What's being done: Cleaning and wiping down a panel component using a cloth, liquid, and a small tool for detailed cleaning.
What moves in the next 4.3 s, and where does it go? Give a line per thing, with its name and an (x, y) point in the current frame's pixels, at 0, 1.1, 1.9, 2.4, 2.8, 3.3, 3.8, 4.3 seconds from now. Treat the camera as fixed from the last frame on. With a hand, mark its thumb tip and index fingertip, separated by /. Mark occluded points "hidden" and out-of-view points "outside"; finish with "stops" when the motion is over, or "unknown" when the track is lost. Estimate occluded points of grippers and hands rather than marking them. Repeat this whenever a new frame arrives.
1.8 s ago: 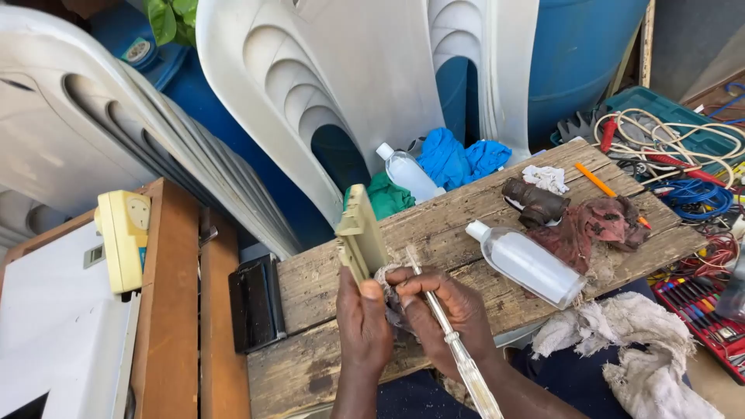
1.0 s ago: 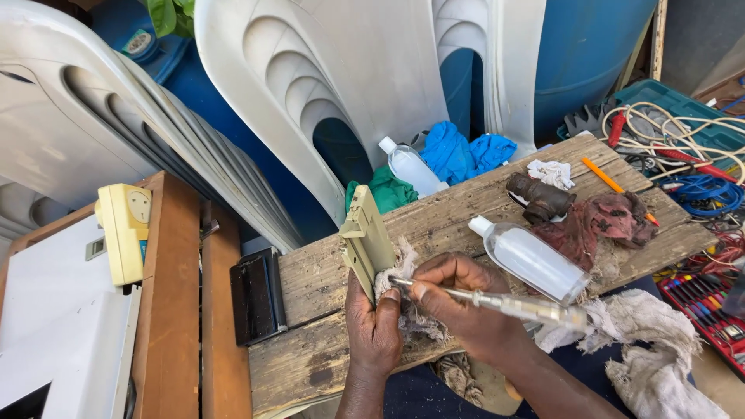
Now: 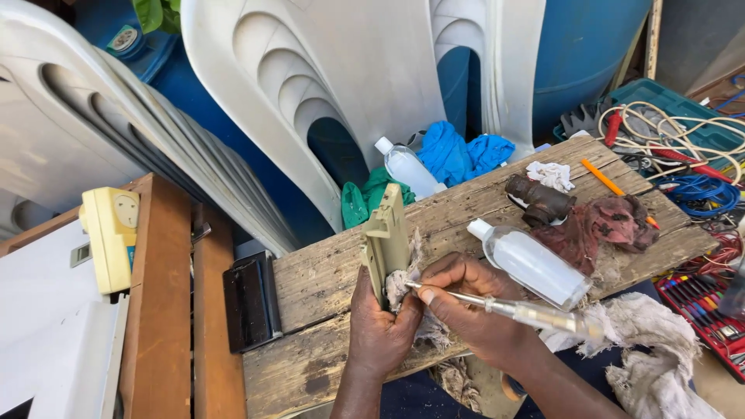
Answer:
beige plastic panel: (387, 254) (389, 247) (380, 246) (377, 254) (393, 252) (378, 243) (384, 235) (393, 239)
small dirty white rag: (406, 285) (408, 259) (402, 272) (403, 285) (410, 262) (402, 268) (401, 270) (402, 263)
clear-handled tester screwdriver: (501, 307) (486, 340) (482, 325) (516, 339) (498, 315) (482, 315) (478, 326) (495, 286)
left hand: (414, 288)/(402, 257) (426, 288)/(415, 266) (430, 291)/(408, 248) (428, 297)/(393, 250) (441, 294)/(418, 256) (424, 287)/(403, 253) (419, 288)/(403, 239) (437, 292)/(419, 248)
right hand: (427, 294)/(429, 290) (410, 292)/(410, 286) (411, 298)/(404, 296) (434, 315)/(438, 311) (419, 273)/(422, 264) (408, 293)/(406, 285) (402, 302)/(402, 293) (414, 260)/(412, 258)

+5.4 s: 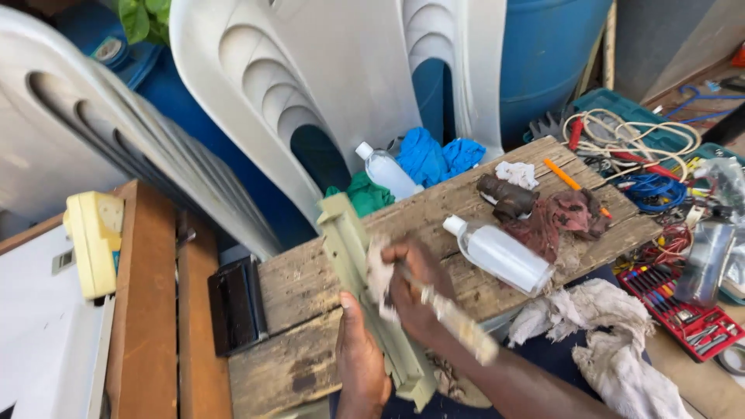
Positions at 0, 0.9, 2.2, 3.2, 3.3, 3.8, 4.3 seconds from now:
beige plastic panel: (368, 297) (368, 302) (387, 296) (394, 307) (393, 294) (375, 301) (366, 301)
small dirty white rag: (382, 276) (402, 316) (399, 308) (406, 313) (400, 299) (399, 309) (391, 321)
clear-handled tester screwdriver: (446, 311) (477, 360) (476, 347) (494, 337) (466, 368) (449, 385) (438, 388)
left hand: (343, 297)/(360, 290) (346, 308)/(383, 275) (375, 315)/(380, 289) (365, 329)/(400, 281) (376, 333)/(382, 289) (359, 311)/(380, 298) (350, 310)/(364, 298)
right hand: (405, 263)/(386, 260) (409, 306)/(403, 300) (398, 327)/(403, 318) (410, 314)/(408, 304) (390, 332)/(395, 320) (389, 333)/(393, 321) (378, 335)/(390, 337)

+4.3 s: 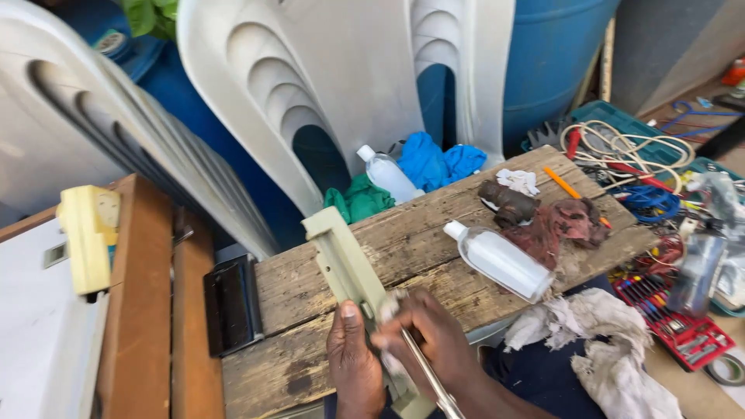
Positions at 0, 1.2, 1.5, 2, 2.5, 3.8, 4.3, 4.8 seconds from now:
beige plastic panel: (365, 300) (391, 319) (375, 317) (381, 324) (362, 327) (397, 323) (426, 324) (386, 296)
small dirty white rag: (391, 320) (393, 296) (376, 260) (373, 270) (365, 274) (401, 266) (426, 258) (414, 270)
clear-handled tester screwdriver: (436, 388) (422, 373) (378, 339) (409, 306) (395, 316) stops
left hand: (349, 309)/(363, 297) (370, 296)/(383, 297) (376, 308)/(364, 279) (370, 300)/(364, 273) (361, 313)/(348, 281) (390, 316)/(376, 278) (413, 313)/(404, 291) (403, 306)/(365, 261)
right hand: (378, 334)/(389, 336) (411, 309)/(382, 292) (372, 258)/(371, 239) (438, 257)/(423, 239) (369, 281)/(361, 244) (386, 274)/(390, 231) (422, 258)/(425, 257) (421, 260)/(420, 228)

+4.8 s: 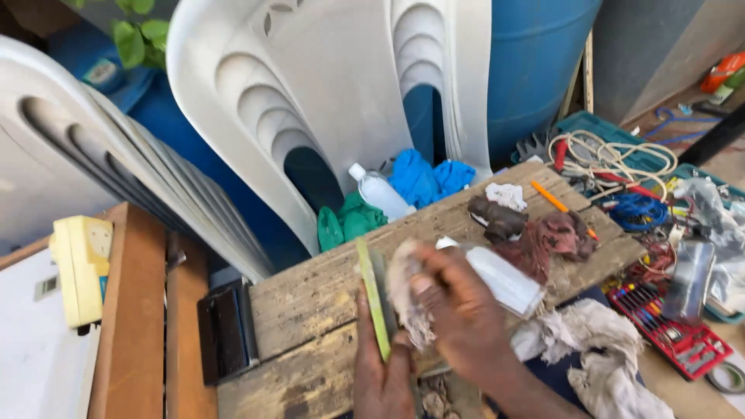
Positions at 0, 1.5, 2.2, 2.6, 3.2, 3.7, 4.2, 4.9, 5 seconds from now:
beige plastic panel: (382, 320) (410, 324) (414, 330) (415, 335) (417, 328) (419, 330) (412, 336) (407, 349) (378, 331)
small dirty white rag: (409, 293) (397, 247) (464, 250) (433, 268) (437, 258) (454, 288) (450, 257) (429, 250) (415, 282)
left hand: (399, 330)/(360, 285) (424, 368)/(394, 287) (395, 369)/(394, 309) (376, 357)/(409, 310) (424, 364)/(397, 305) (442, 355)/(391, 298) (354, 356)/(420, 319) (364, 333)/(402, 287) (342, 326)/(376, 277)
right hand: (415, 283)/(412, 251) (386, 223)/(391, 257) (498, 194)/(442, 208) (419, 268)/(408, 258) (420, 259)/(409, 247) (431, 251)/(427, 239) (446, 226)/(430, 219) (403, 298)/(401, 292) (380, 334)/(384, 330)

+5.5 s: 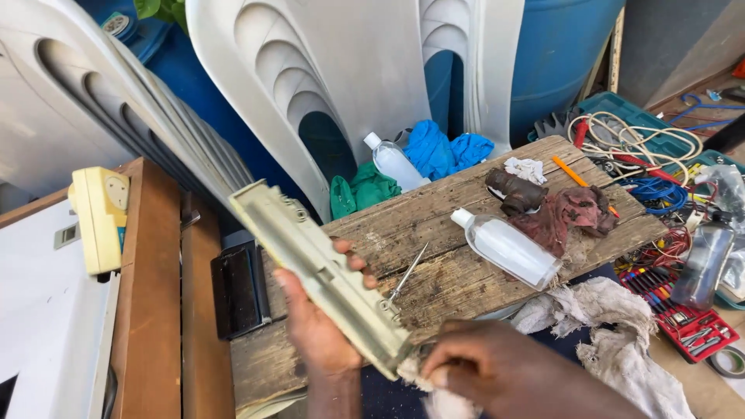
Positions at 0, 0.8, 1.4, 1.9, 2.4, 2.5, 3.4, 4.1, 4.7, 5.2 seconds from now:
beige plastic panel: (322, 279) (302, 262) (292, 255) (294, 306) (268, 270) (274, 270) (294, 270) (258, 294) (257, 296) (240, 300)
small dirty white rag: (436, 393) (408, 350) (411, 370) (410, 371) (437, 343) (402, 364) (413, 327) (406, 378) (412, 336) (400, 376)
left hand: (281, 277)/(324, 233) (269, 275)/(316, 227) (310, 313)/(288, 236) (342, 359)/(362, 283) (254, 321)/(301, 250) (267, 324)/(318, 255) (248, 275)/(297, 231) (305, 363)/(310, 264) (305, 356)/(334, 269) (275, 358)/(260, 268)
right hand: (434, 372)/(427, 380) (409, 366)/(416, 364) (414, 338)/(418, 332) (405, 323)/(384, 316) (439, 360)/(441, 314) (400, 372)/(407, 356) (443, 336)/(419, 317) (387, 358)/(396, 336) (398, 331)/(401, 322) (410, 343)/(392, 339)

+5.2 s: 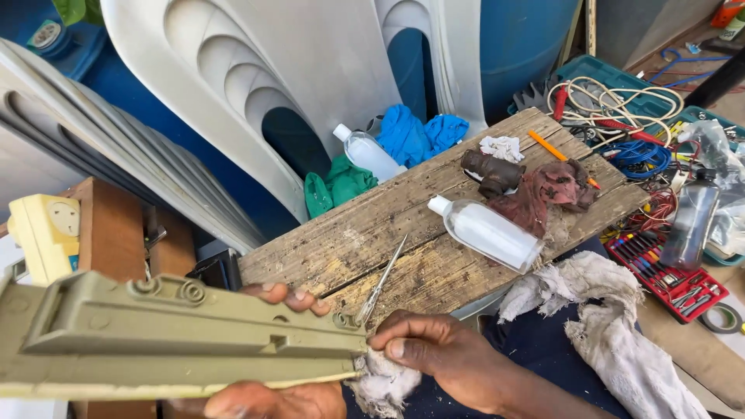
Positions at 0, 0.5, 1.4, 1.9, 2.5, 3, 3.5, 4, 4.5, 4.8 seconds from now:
beige plastic panel: (186, 338) (200, 334) (261, 301) (326, 298) (318, 296) (345, 292) (306, 311) (366, 310) (344, 301) (294, 320)
small dirty white rag: (384, 382) (382, 367) (354, 361) (357, 314) (397, 351) (364, 321) (386, 376) (347, 217) (382, 350) (386, 363)
left hand: (226, 400)/(214, 294) (246, 397)/(225, 308) (217, 318)/(255, 255) (300, 314)/(315, 269) (278, 290)/(309, 258) (323, 294)/(320, 279) (299, 305)/(312, 253) (362, 313)/(390, 324) (321, 291)/(334, 270) (306, 323)/(274, 270)
right hand: (392, 346)/(373, 343) (371, 327)/(381, 329) (356, 367)/(362, 350) (369, 328)/(368, 323) (405, 355)/(410, 352) (376, 329)/(384, 328) (410, 367)/(412, 369) (357, 263)/(368, 271) (383, 338)/(388, 344) (386, 344)/(386, 337)

